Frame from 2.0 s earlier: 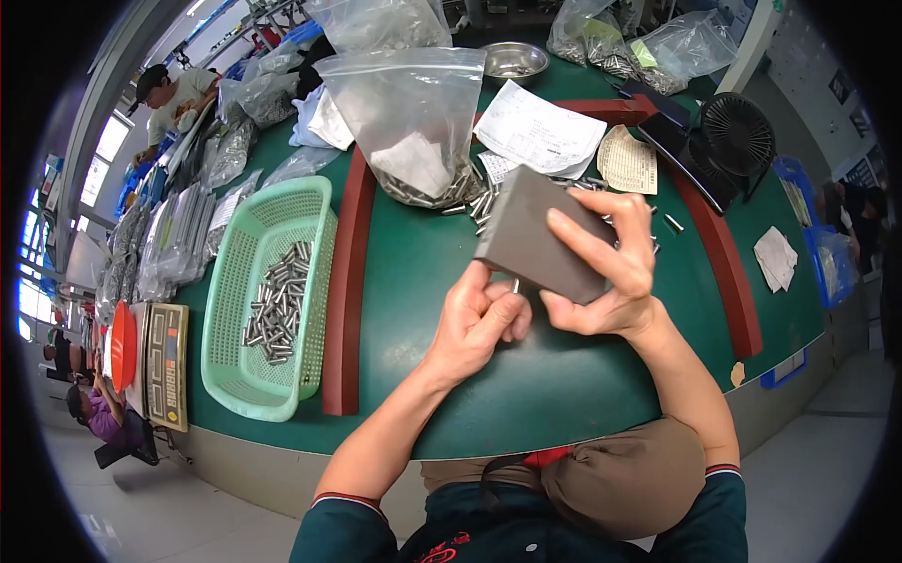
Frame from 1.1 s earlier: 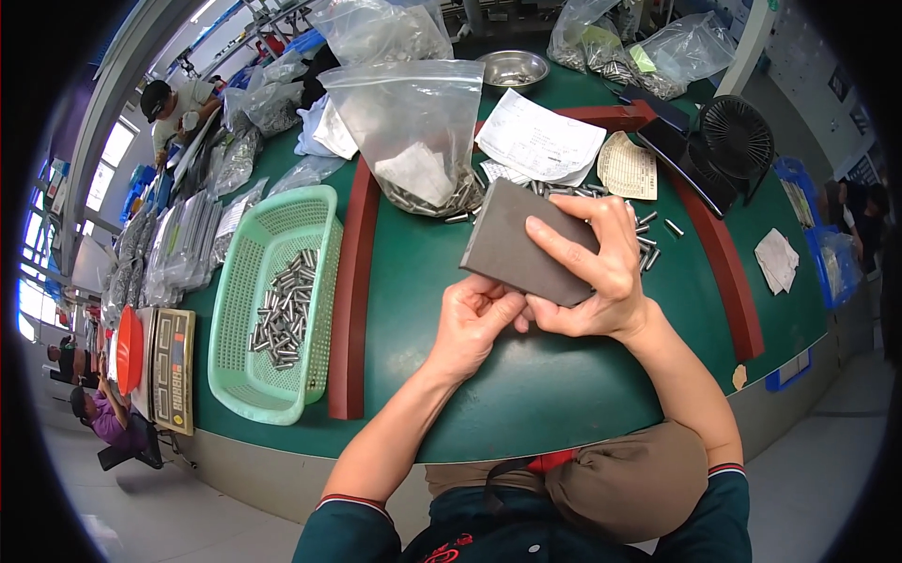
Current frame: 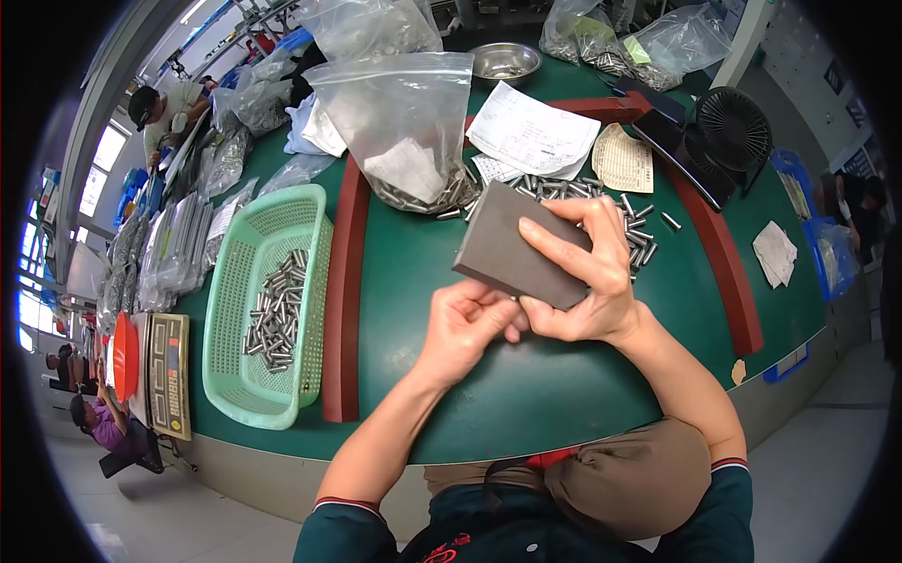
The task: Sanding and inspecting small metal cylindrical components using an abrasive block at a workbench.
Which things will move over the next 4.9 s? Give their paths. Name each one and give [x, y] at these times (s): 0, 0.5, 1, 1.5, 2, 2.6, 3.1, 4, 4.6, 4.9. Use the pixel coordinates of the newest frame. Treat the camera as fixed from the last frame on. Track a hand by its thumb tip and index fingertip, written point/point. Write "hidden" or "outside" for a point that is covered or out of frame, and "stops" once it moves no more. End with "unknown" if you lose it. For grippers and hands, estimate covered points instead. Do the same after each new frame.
gray abrasive block: [524, 245] [586, 190] [526, 240] [590, 187] [529, 254] [525, 270] [565, 209] [569, 210] [563, 218] [549, 240]
small steel pin: [513, 298] [508, 273] [506, 273] [505, 274] [462, 261] [461, 264] [465, 254] [475, 268] [478, 303] [474, 305]
left hand: [508, 302]/[518, 295] [502, 294]/[513, 251] [501, 288]/[511, 279] [483, 276]/[503, 261] [456, 265]/[458, 252] [448, 260]/[452, 253] [441, 256]/[445, 249] [447, 254]/[454, 259] [467, 285]/[461, 284] [454, 309]/[459, 292]
right hand: [529, 297]/[520, 226] [578, 239]/[596, 168] [528, 290]/[520, 222] [578, 234]/[598, 166] [542, 305]/[521, 234] [547, 320]/[519, 248] [564, 254]/[568, 189] [561, 268]/[558, 205] [565, 256]/[564, 198] [561, 279]/[549, 221]

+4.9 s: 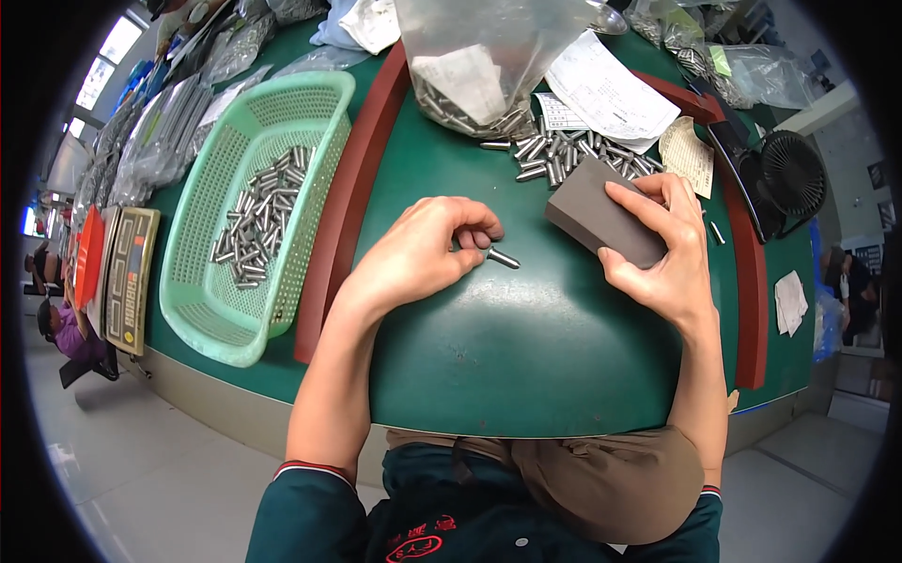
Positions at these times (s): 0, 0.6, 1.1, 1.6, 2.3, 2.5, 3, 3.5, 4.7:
gray abrasive block: [609, 213] [609, 212] [603, 215] [573, 241] [574, 250] [577, 247] [558, 272] [594, 253] [653, 210]
small steel pin: [502, 258] [510, 251] [514, 246] [513, 242] [515, 245] [523, 256] [513, 247] [521, 256] [506, 242]
left hand: [478, 256]/[487, 238] [484, 249]/[488, 235] [490, 242]/[492, 228] [492, 240]/[495, 231] [498, 242]/[502, 234] [497, 241]/[503, 235] [498, 245]/[504, 236] stops
right hand: [609, 258]/[615, 192] [613, 259]/[613, 192] [610, 262]/[608, 193] [586, 289]/[573, 217] [576, 305]/[566, 236] [573, 300]/[567, 232] [570, 309]/[564, 241] [592, 301]/[597, 230] [642, 250]/[670, 188]

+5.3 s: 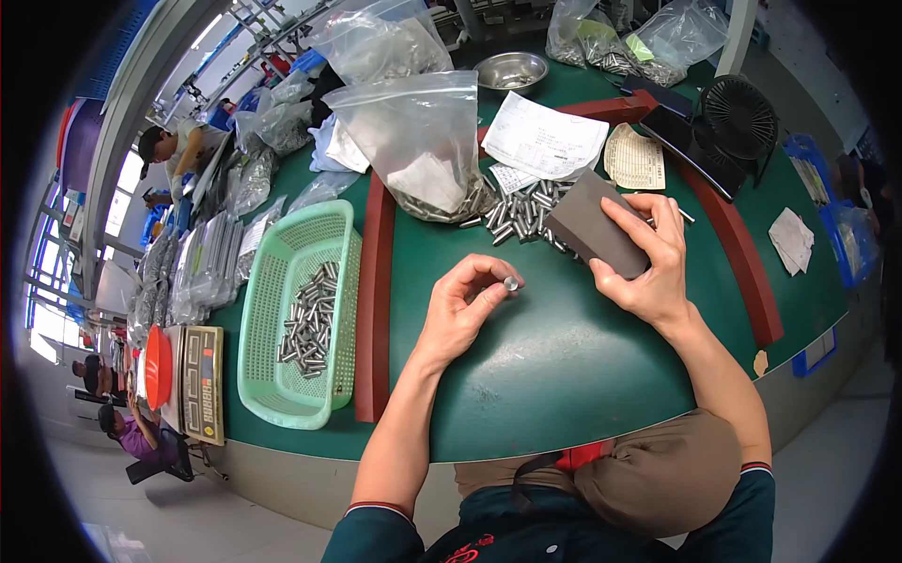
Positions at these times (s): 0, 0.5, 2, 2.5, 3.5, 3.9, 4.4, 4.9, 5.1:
gray abrasive block: [600, 225] [548, 271] [567, 230] [523, 314] [587, 207] [559, 229] [535, 251] [551, 236] [529, 268]
right hand: [601, 265]/[605, 203] [558, 307]/[551, 243] [564, 290]/[564, 223] [543, 336]/[531, 276] [576, 257]/[589, 189] [558, 278]/[563, 210] [547, 287]/[548, 218] [549, 291]/[558, 219] [542, 302]/[537, 235]

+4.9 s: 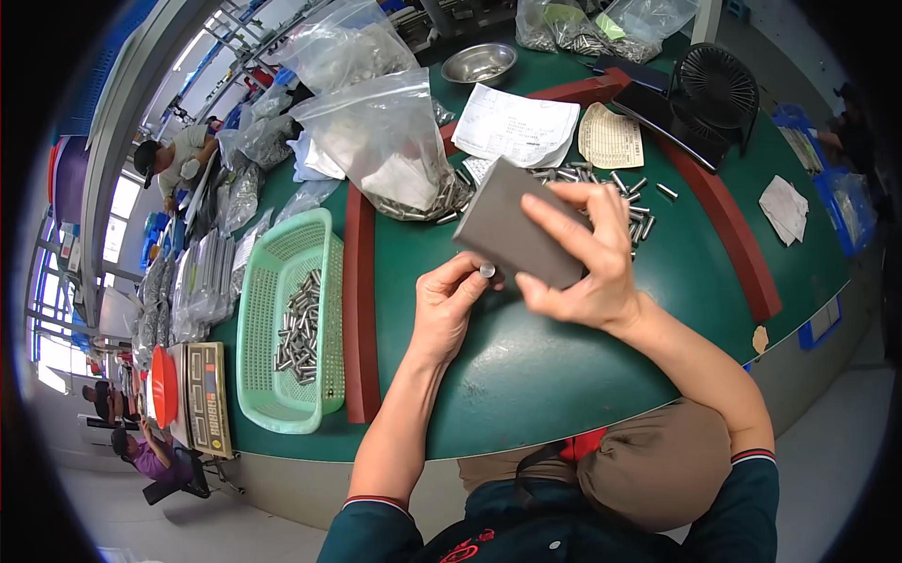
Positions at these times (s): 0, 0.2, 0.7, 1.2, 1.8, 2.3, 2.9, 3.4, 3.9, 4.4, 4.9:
gray abrasive block: [521, 224] [502, 259] [490, 291] [532, 210] [550, 191] [503, 283] [555, 208] [538, 223] [568, 203] [583, 198] [594, 193]
small steel pin: [488, 270] [490, 273] [497, 281] [503, 287] [494, 284] [481, 273] [465, 259] [473, 263] [476, 265] [482, 287] [481, 292]
left hand: [483, 274]/[490, 267] [485, 282]/[498, 273] [487, 287]/[492, 263] [488, 296]/[494, 279] [488, 281]/[500, 283] [478, 281]/[482, 270] [465, 264]/[467, 261] [470, 269]/[474, 260] [477, 271]/[479, 263] [475, 296]/[477, 284] [437, 296]/[445, 273]
right hand: [526, 281]/[525, 206] [521, 293]/[505, 224] [506, 342]/[481, 279] [526, 283]/[516, 209] [539, 246]/[546, 175] [520, 320]/[501, 254] [562, 253]/[561, 181] [544, 282]/[531, 212] [568, 249]/[572, 177] [582, 239]/[587, 172] [601, 231]/[597, 165]

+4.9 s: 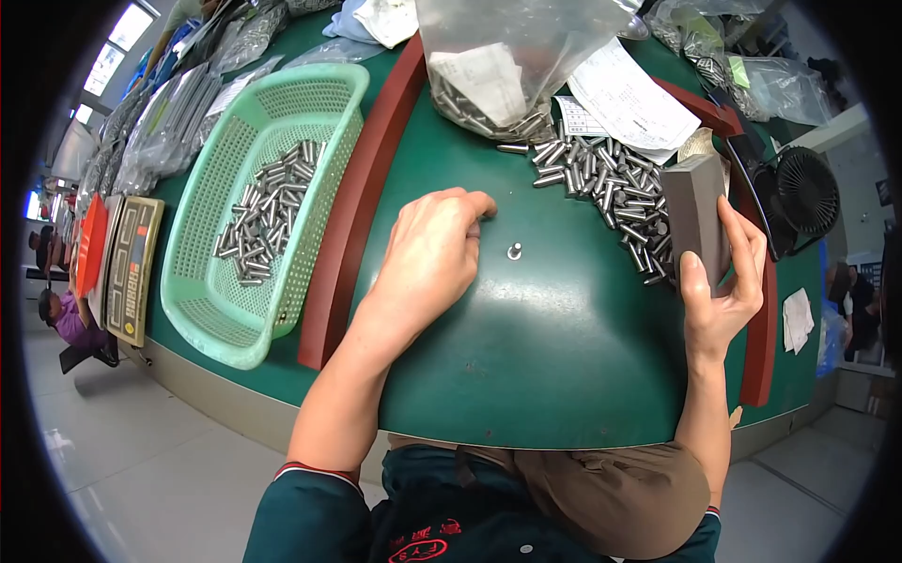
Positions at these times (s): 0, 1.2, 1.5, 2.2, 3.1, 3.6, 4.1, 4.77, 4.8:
gray abrasive block: [696, 222] [715, 221] [712, 221] [711, 216] [754, 215] [740, 213] [694, 216] [570, 292] [576, 280]
small steel pin: [514, 252] [534, 200] [538, 206] hidden hidden hidden hidden hidden hidden
small steel pin: hidden hidden hidden hidden hidden [609, 247] [536, 225] hidden hidden
left hand: [459, 234]/[479, 211] [514, 209]/[514, 195] [516, 209]/[519, 196] [380, 142]/[367, 111] [623, 252]/[630, 233] [600, 251]/[604, 232] [531, 243]/[531, 201] [533, 253]/[544, 235] [534, 255]/[544, 236]
right hand: [681, 261]/[714, 200] [698, 249]/[733, 198] [696, 249]/[734, 200] [693, 245]/[730, 199] [731, 231]/[770, 203] [720, 230]/[760, 199] [674, 247]/[712, 201] [585, 314]/[612, 244] [585, 308]/[613, 238]

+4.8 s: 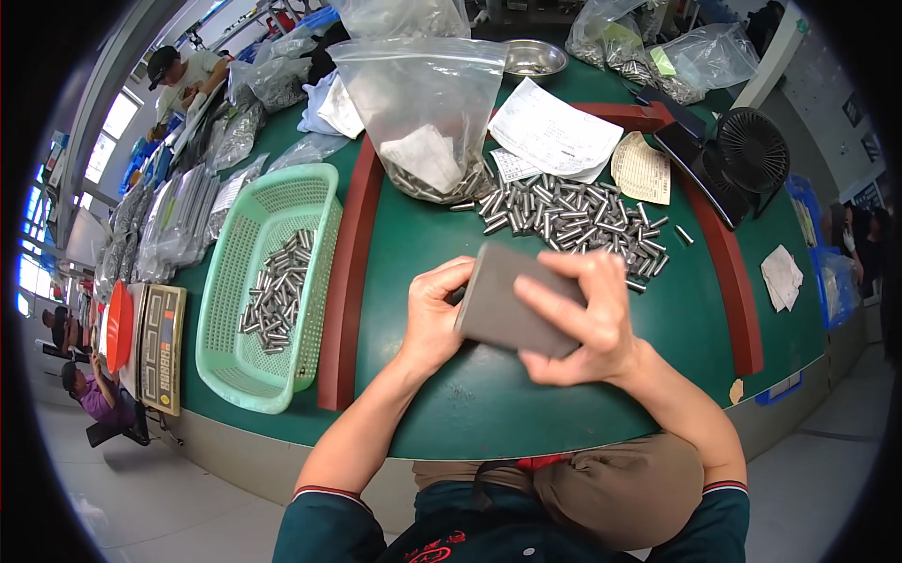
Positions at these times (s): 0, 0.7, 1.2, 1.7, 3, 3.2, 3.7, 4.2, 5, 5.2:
gray abrasive block: [520, 301] [512, 313] [513, 320] [519, 300] [512, 310] [517, 304] [517, 313] [518, 312] [559, 255] [557, 255]
right hand: [540, 324]/[537, 259] [530, 339]/[522, 277] [534, 341]/[526, 279] [535, 326]/[534, 261] [529, 333]/[525, 268] [526, 340]/[523, 280] [536, 338]/[532, 271] [537, 336]/[535, 270] [541, 327]/[541, 258] [544, 318]/[549, 250]

